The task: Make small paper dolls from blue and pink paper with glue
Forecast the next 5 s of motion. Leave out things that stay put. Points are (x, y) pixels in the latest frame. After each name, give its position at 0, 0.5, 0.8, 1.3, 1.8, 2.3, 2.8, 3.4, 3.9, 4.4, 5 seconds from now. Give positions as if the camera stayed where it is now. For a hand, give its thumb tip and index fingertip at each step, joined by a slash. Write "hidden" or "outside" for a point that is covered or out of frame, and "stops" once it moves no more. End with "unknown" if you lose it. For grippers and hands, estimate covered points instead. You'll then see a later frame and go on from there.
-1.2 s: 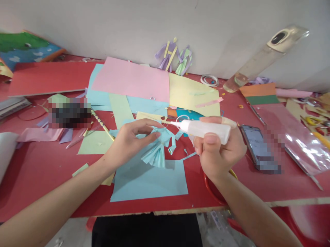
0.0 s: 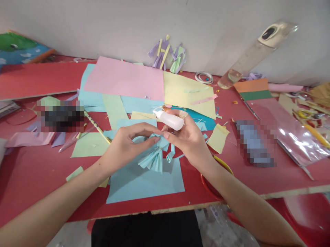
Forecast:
blue pleated paper doll: (156, 152) (157, 152) (156, 151) (155, 149) (154, 150) (154, 150) (156, 147) (154, 150) (153, 150) (153, 143) (150, 142)
white squeeze glue bottle: (171, 121) (169, 122) (168, 122) (170, 121) (169, 121) (170, 121) (172, 119) (170, 120) (171, 119) (173, 115) (195, 109)
left hand: (161, 139)/(162, 135) (159, 136)/(159, 135) (158, 136)/(156, 137) (156, 134)/(154, 134) (157, 134)/(156, 137) (156, 134)/(157, 137) (154, 135)/(155, 138) (157, 133)/(156, 138) (158, 139)/(158, 136) (156, 132)/(156, 137) (148, 125)/(149, 130)
right hand: (163, 132)/(167, 116) (162, 135)/(166, 117) (161, 135)/(166, 116) (162, 134)/(166, 114) (161, 136)/(166, 115) (162, 136)/(165, 115) (164, 135)/(169, 113) (162, 139)/(166, 113) (163, 136)/(168, 112) (165, 133)/(171, 109) (183, 121)/(199, 103)

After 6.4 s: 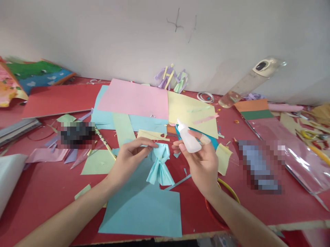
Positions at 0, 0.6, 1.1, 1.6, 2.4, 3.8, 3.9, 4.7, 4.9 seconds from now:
blue pleated paper doll: (160, 163) (168, 159) (174, 158) (171, 160) (165, 159) (169, 157) stops
white squeeze glue bottle: (189, 139) (184, 138) (186, 136) (182, 137) (181, 137) hidden hidden hidden hidden
left hand: (151, 146)/(157, 148) (156, 146)/(157, 143) (168, 140)/(165, 133) (165, 142)/(162, 136) (160, 138)/(159, 138) (168, 151)/(167, 140) (168, 151)/(166, 139) (164, 156)/(169, 144) (164, 156)/(166, 143)
right hand: (184, 146)/(188, 134) (173, 151)/(181, 131) (175, 150)/(183, 131) (172, 151)/(179, 132) (172, 149)/(174, 132) (169, 154)/(170, 156) (169, 154)/(171, 156) (173, 156)/(178, 161) (176, 159)/(176, 162)

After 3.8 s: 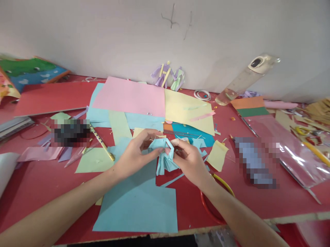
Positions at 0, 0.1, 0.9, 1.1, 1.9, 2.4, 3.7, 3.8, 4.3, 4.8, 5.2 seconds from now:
blue pleated paper doll: (163, 153) (163, 153) (165, 152) (164, 152) (168, 136) (173, 132) (161, 136) (159, 133) (159, 135) (158, 135) (158, 138)
red and yellow handled scissors: (215, 189) (215, 189) (215, 189) (215, 189) (215, 189) (215, 189) (215, 189) (215, 189) (207, 178) (254, 190) (204, 179)
left hand: (163, 147)/(162, 136) (163, 147)/(161, 136) (159, 152)/(163, 140) (158, 152)/(159, 138) (159, 153)/(166, 161) (153, 143)/(161, 145) (160, 140)/(153, 138) (158, 139)/(151, 136) (161, 143)/(153, 139) (159, 143)/(151, 141) (162, 151)/(152, 151)
right hand: (164, 150)/(165, 153) (164, 150)/(166, 153) (168, 152)/(173, 157) (171, 155)/(170, 158) (168, 148)/(168, 151) (178, 137)/(178, 142) (190, 135)/(187, 138) (211, 131)/(210, 135) (216, 194)/(214, 183) (240, 196)/(241, 176) (198, 185)/(203, 168)

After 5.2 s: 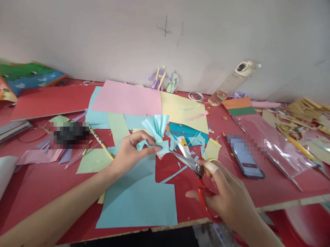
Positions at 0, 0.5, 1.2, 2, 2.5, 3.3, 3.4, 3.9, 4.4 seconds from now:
blue pleated paper doll: (157, 137) (159, 139) (160, 138) (160, 139) (162, 141) (161, 140) (160, 140) (162, 139) (166, 137)
red and yellow handled scissors: (200, 172) (195, 168) (192, 167) (203, 165) (210, 158) (206, 174) stops
left hand: (160, 149)/(151, 148) (162, 149)/(155, 147) (164, 149)/(155, 147) (163, 148)/(155, 146) (162, 145)/(155, 143) (161, 147)/(154, 145) (160, 148)/(154, 144) (158, 144)/(154, 147) (164, 146)/(161, 145)
right hand: (194, 179)/(198, 162) (192, 176)/(198, 161) (190, 174)/(195, 162) (202, 172)/(204, 162) (200, 169)/(211, 156) (173, 153)/(171, 148) (167, 151)/(166, 148) (164, 149)/(164, 150) (165, 146)/(167, 151)

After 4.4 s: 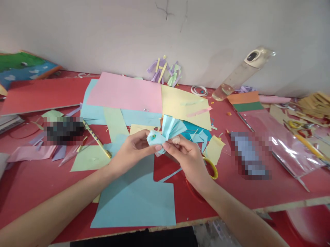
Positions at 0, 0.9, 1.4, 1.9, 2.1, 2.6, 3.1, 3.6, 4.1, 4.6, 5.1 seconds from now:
blue pleated paper doll: (165, 134) (168, 145) (169, 143) (168, 141) (168, 141) (166, 137) (160, 131) (156, 126) (156, 127) (160, 130) (159, 130)
red and yellow handled scissors: (202, 169) (202, 169) (202, 169) (202, 169) (202, 169) (202, 169) (202, 169) (189, 160) (205, 172) (192, 154) (196, 152)
left hand: (162, 144)/(160, 143) (156, 147)/(160, 148) (159, 146)/(160, 151) (157, 143)/(158, 146) (156, 142)/(159, 146) (152, 139)/(153, 141) (152, 130)/(153, 136) (146, 126)/(148, 134) (147, 127)/(148, 134) (153, 134)/(152, 139) (153, 134)/(152, 139)
right hand: (164, 143)/(166, 150) (171, 149)/(163, 145) (169, 153)/(160, 151) (168, 151)/(160, 148) (167, 149)/(161, 149) (171, 160)/(167, 157) (204, 180)/(199, 168) (207, 170)/(194, 161) (191, 175)/(197, 153) (185, 159)/(197, 140) (192, 156)/(204, 139)

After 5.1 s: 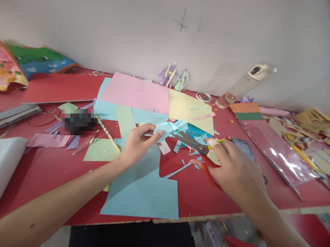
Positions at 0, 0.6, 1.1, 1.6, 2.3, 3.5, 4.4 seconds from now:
blue pleated paper doll: (170, 128) (174, 132) (175, 131) (174, 132) (169, 132) (169, 133) (174, 138)
red and yellow handled scissors: (204, 150) (199, 151) (200, 150) (200, 149) (195, 159) (205, 165) hidden
left hand: (165, 131)/(162, 136) (167, 135)/(168, 138) (166, 136)/(168, 138) (166, 135)/(166, 138) (164, 131)/(161, 136) (160, 140)/(159, 144) (163, 142)/(165, 147)
right hand: (199, 155)/(209, 141) (195, 155)/(204, 141) (196, 153)/(206, 140) (198, 151)/(207, 142) (203, 167)/(201, 156) (159, 147)/(168, 165) (182, 148)/(175, 148)

